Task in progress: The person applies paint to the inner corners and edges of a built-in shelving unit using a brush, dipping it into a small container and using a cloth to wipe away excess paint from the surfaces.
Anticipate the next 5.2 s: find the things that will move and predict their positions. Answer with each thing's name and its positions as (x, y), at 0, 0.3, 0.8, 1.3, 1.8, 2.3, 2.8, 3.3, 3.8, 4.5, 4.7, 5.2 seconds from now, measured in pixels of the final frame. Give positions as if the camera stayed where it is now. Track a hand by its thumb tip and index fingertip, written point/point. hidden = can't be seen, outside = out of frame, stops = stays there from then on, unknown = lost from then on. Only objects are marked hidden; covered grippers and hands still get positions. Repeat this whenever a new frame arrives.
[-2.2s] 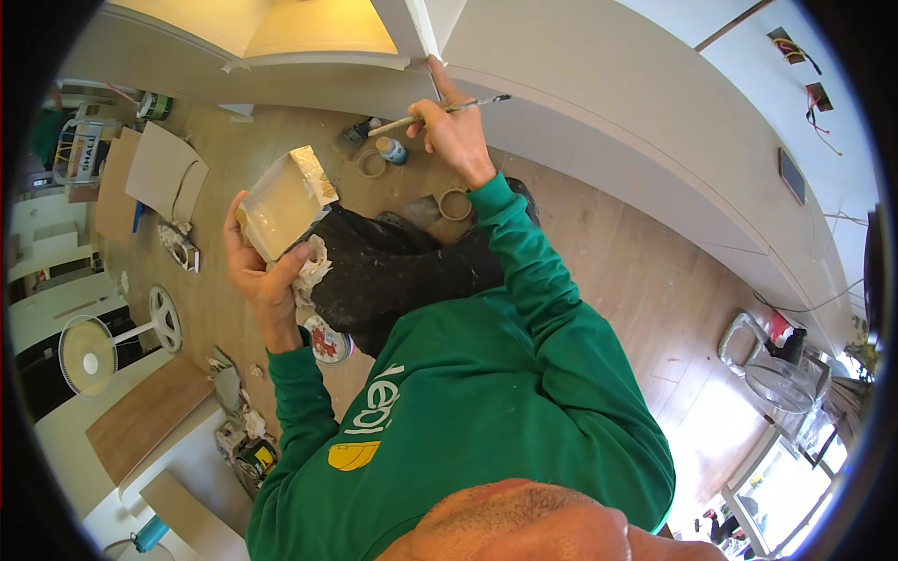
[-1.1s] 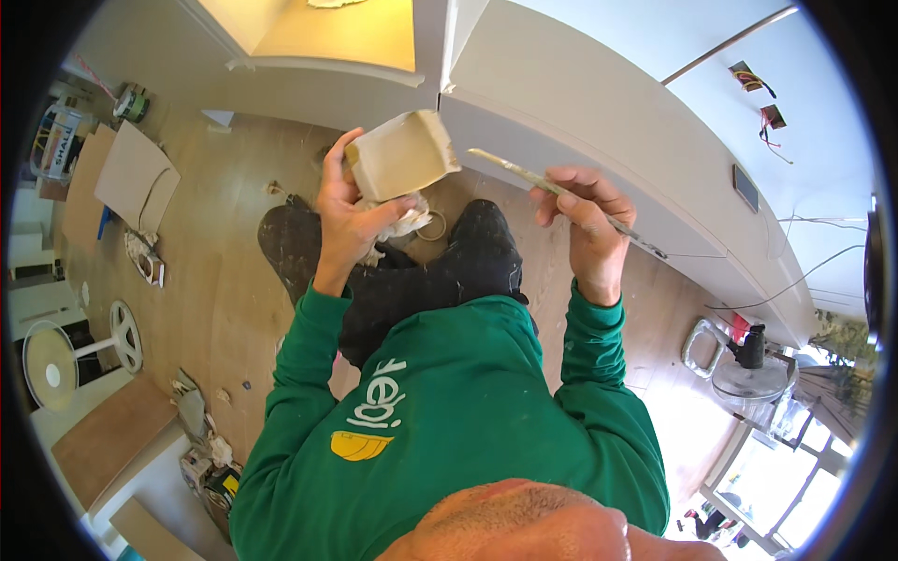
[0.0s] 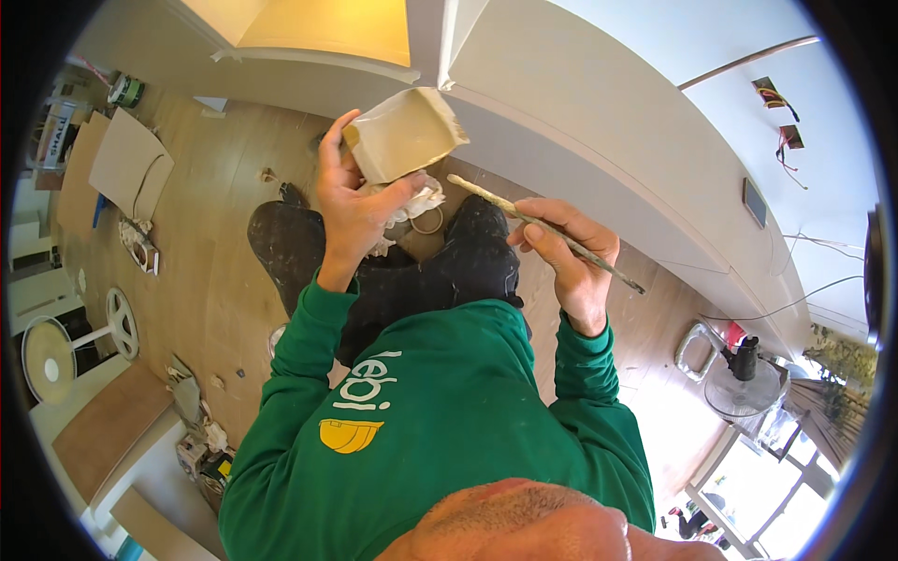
small square paint container: (404, 135) (356, 138) (290, 155) (288, 146) (284, 145) (285, 137) (255, 133) (267, 119) stops
thin paintbrush: (547, 226) (571, 156) (569, 124) (573, 114) (568, 110) (594, 69) (548, 20) (547, 15) stops
crumpled white cloth: (418, 201) (375, 207) (316, 224) (317, 218) (313, 222) (315, 211) (289, 194) (296, 176) stops
left hand: (419, 177)/(360, 112) (368, 179)/(308, 124) (308, 189)/(255, 145) (304, 184)/(257, 140) (299, 187)/(252, 141) (305, 177)/(245, 134) (276, 164)/(213, 130) (285, 150)/(225, 115) stops
right hand: (532, 230)/(523, 204) (565, 153)/(553, 133) (563, 118)/(550, 104) (569, 111)/(557, 94) (562, 107)/(552, 89) (590, 57)/(574, 41) (538, 10)/(531, 3) (536, 4)/outside stops

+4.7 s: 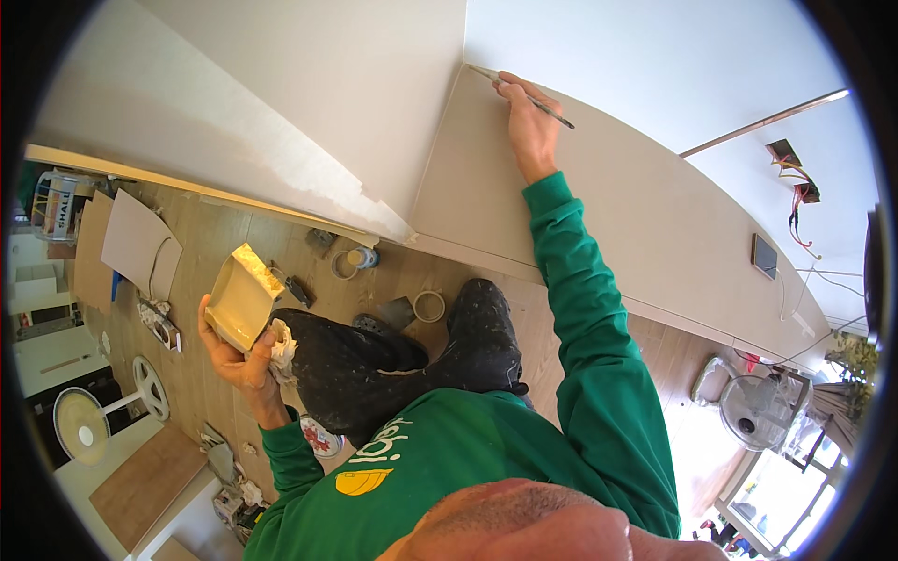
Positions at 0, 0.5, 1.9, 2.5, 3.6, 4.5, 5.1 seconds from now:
small square paint container: (243, 297) (245, 295) (240, 332) (242, 329) (246, 358) (235, 359) (294, 387)
thin paintbrush: (522, 95) (517, 91) (495, 94) (500, 86) hidden hidden (414, 460)
crumpled white cloth: (283, 351) (284, 349) (280, 375) (282, 372) (285, 406) (281, 407) (334, 431)
left hand: (266, 333)/(209, 296) (268, 328)/(210, 294) (262, 366)/(205, 331) (263, 362)/(209, 327) (270, 390)/(214, 350) (264, 396)/(196, 341) (324, 419)/(251, 361)
right hand: (507, 88)/(500, 79) (502, 84)/(495, 75) (513, 94)/(480, 64) (517, 85)/(484, 64) unknown

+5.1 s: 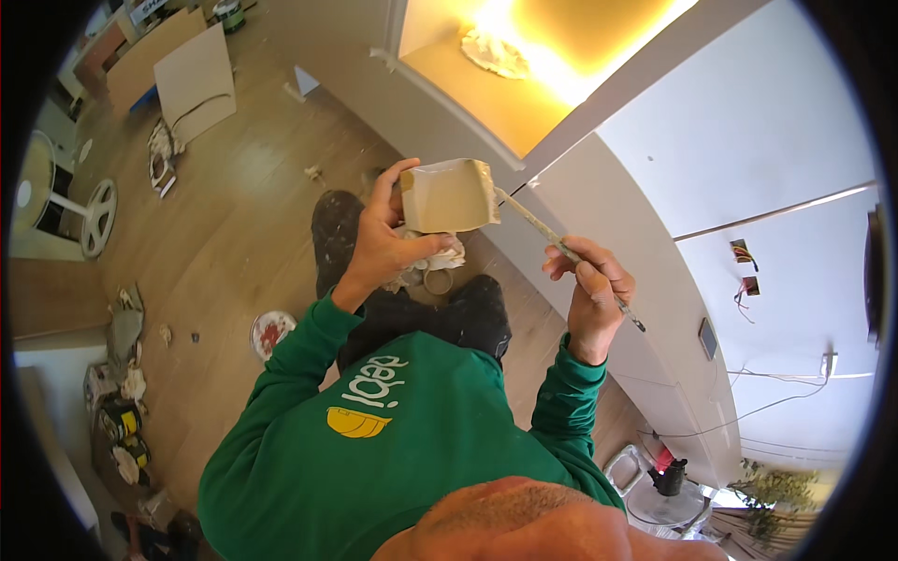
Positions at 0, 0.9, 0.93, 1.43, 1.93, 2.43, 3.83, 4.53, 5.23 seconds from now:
small square paint container: (448, 196) (420, 212) (419, 206) (342, 120) (331, 131) (331, 132) (334, 130) (337, 130) (387, 138)
thin paintbrush: (570, 254) (523, 279) (512, 280) (469, 166) (444, 132) (440, 129) (463, 145) (474, 153) (457, 161)
crumpled white cloth: (441, 258) (426, 272) (425, 264) (361, 157) (349, 163) (349, 163) (351, 162) (354, 162) (390, 181)
left hand: (446, 239)/(418, 160) (428, 253)/(384, 182) (426, 248)/(382, 179) (356, 139)/(312, 113) (342, 144)/(303, 124) (343, 145)/(304, 124) (347, 142)/(309, 121) (349, 143)/(311, 121) (394, 169)/(357, 116)
right hand: (582, 267)/(567, 239) (512, 284)/(499, 262) (507, 288)/(494, 266) (466, 168)/(463, 150) (442, 134)/(436, 113) (438, 131)/(434, 111) (458, 147)/(457, 129) (467, 151)/(470, 135) (444, 163)/(437, 147)

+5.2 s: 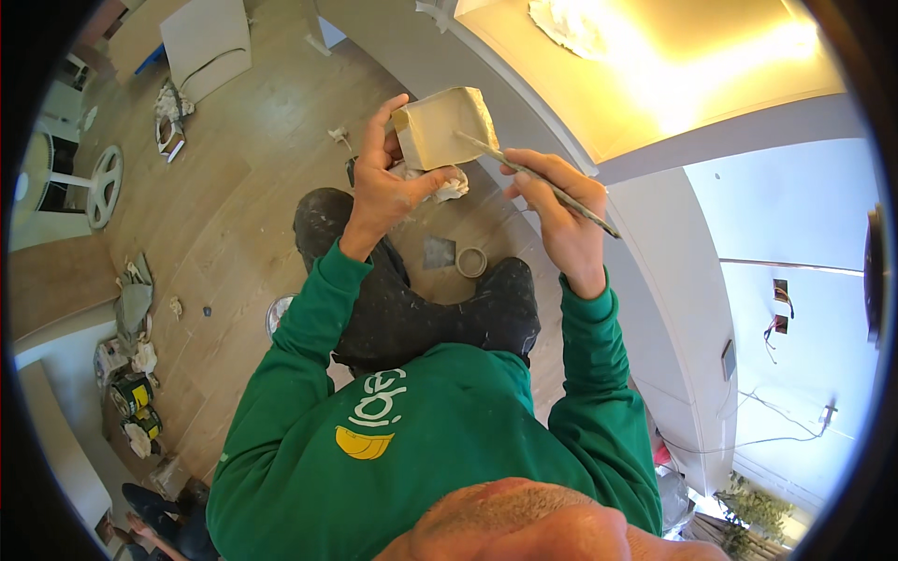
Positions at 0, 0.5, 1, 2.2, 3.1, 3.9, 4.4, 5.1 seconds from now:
small square paint container: (445, 129) (366, 76) (353, 93) (302, 104) (381, 177) stops
thin paintbrush: (540, 180) (526, 148) (461, 73) (482, 202) hidden (455, 202) stops
crumpled white cloth: (446, 185) (392, 122) (381, 132) (310, 146) (368, 211) (325, 188) (362, 195) (352, 240)
small blue bottle: (452, 185) (452, 185) (452, 185) (452, 185) (448, 183) (404, 210) (405, 193) (405, 190)
round tan bottle cap: (457, 179) (457, 179) (457, 179) (457, 179) (454, 185) (387, 199) (363, 168) (345, 218)
left hand: (453, 170)/(406, 97) (389, 104)/(329, 68) (373, 114)/(316, 86) (309, 130)/(277, 103) (374, 197)/(360, 169) (389, 211)/(387, 191) (362, 167)/(364, 179) (348, 218)/(345, 220)
right hand: (525, 181)/(514, 156) (512, 151)/(509, 124) (456, 75)/(450, 54) (468, 188)/(476, 181) (441, 187)/(450, 171) (403, 229)/(400, 194) (402, 209)/(412, 180) (406, 206)/(416, 183)

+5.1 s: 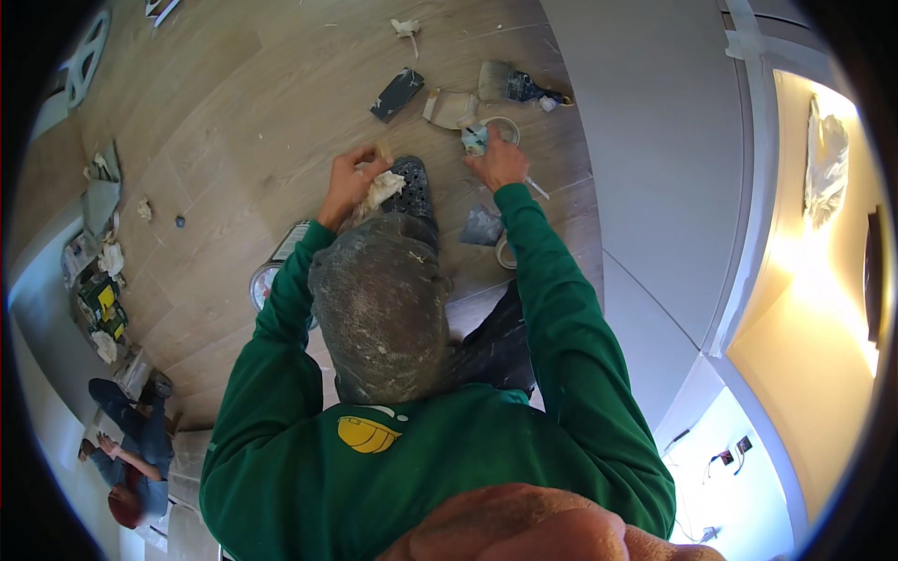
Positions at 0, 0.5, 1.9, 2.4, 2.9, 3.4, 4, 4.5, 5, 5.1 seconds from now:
small square paint container: (450, 108) (450, 108) (450, 108) (450, 109) (443, 91) (556, 228) (661, 395) (687, 365) (694, 349) (696, 353)
thin paintbrush: (533, 185) (532, 184) hidden hidden (558, 259) (669, 424) (661, 477) (677, 456) (683, 450) (702, 450)
crumpled white cloth: (383, 189) (386, 196) (366, 127) (359, 118) (412, 137) (433, 317) (573, 430) (609, 404) (617, 392) (617, 397)
small blue bottle: (474, 139) (472, 141) (510, 187) (545, 170) (547, 174) (547, 174) hidden hidden hidden hidden
round tan bottle cap: (382, 154) (383, 162) (514, 177) (559, 177) (566, 183) (566, 183) hidden hidden hidden hidden
left hand: (387, 161)/(381, 156) (389, 168)/(382, 162) (438, 154)/(458, 116) (426, 126)/(434, 89) (421, 125)/(420, 69) (456, 295)/(543, 154) (593, 421)/(693, 391) (635, 389)/(728, 352) (640, 386)/(726, 328) (642, 390)/(730, 334)
right hand: (467, 159)/(492, 133) (466, 161)/(489, 138) (486, 199)/(523, 173) (522, 183)/(566, 170) (555, 228)/(550, 210) (677, 428)/(676, 403) (662, 478)/(670, 462) (670, 452)/(679, 448) (674, 446)/(688, 434) (691, 447)/(707, 437)

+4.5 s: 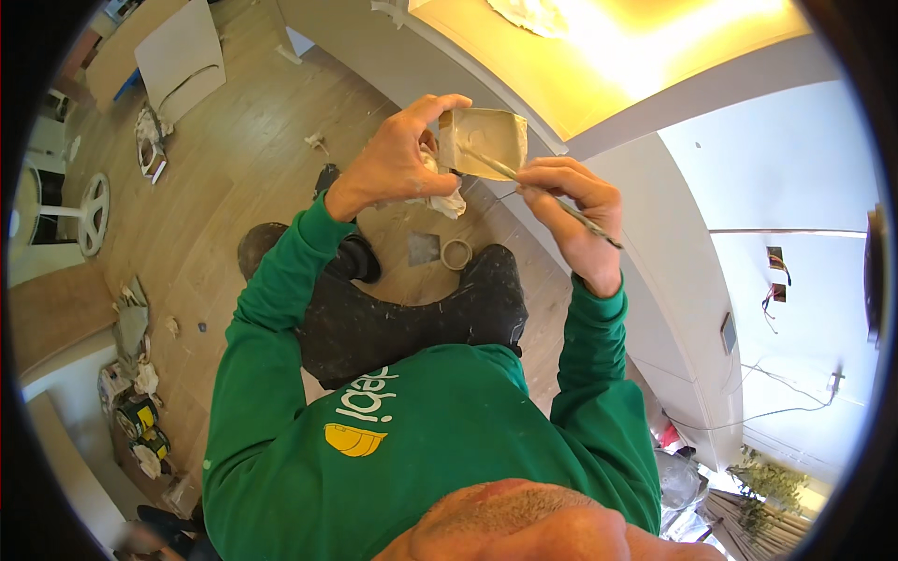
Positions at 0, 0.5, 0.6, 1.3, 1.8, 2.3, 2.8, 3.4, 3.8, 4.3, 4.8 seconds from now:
small square paint container: (483, 143) (478, 133) (477, 131) (478, 122) (481, 125) (481, 127) (478, 126) (477, 130) (482, 138) (469, 130) (447, 108)
thin paintbrush: (544, 192) (549, 187) (557, 168) (541, 180) (562, 172) (561, 193) (565, 189) (553, 192) (559, 176) (531, 217) (519, 215)
crumpled white cloth: (445, 196) (446, 188) (446, 189) (447, 183) (450, 186) (451, 187) (447, 186) (444, 188) (446, 198) (418, 179) (418, 179)
left hand: (451, 174)/(468, 103) (453, 171)/(461, 100) (452, 170)/(459, 97) (457, 163)/(456, 88) (461, 167)/(458, 91) (460, 167)/(457, 94) (458, 164)/(454, 94) (457, 168)/(456, 97) (458, 164)/(462, 92) (434, 146)/(417, 72) (429, 153)/(416, 76)
right hand: (535, 194)/(524, 178) (531, 187)/(523, 166) (542, 173)/(534, 151) (536, 182)/(524, 161) (540, 173)/(536, 152) (538, 188)/(531, 168) (546, 188)/(545, 168) (553, 190)/(544, 175) (551, 175)/(541, 158) (531, 220)/(530, 194) (513, 224)/(511, 201)

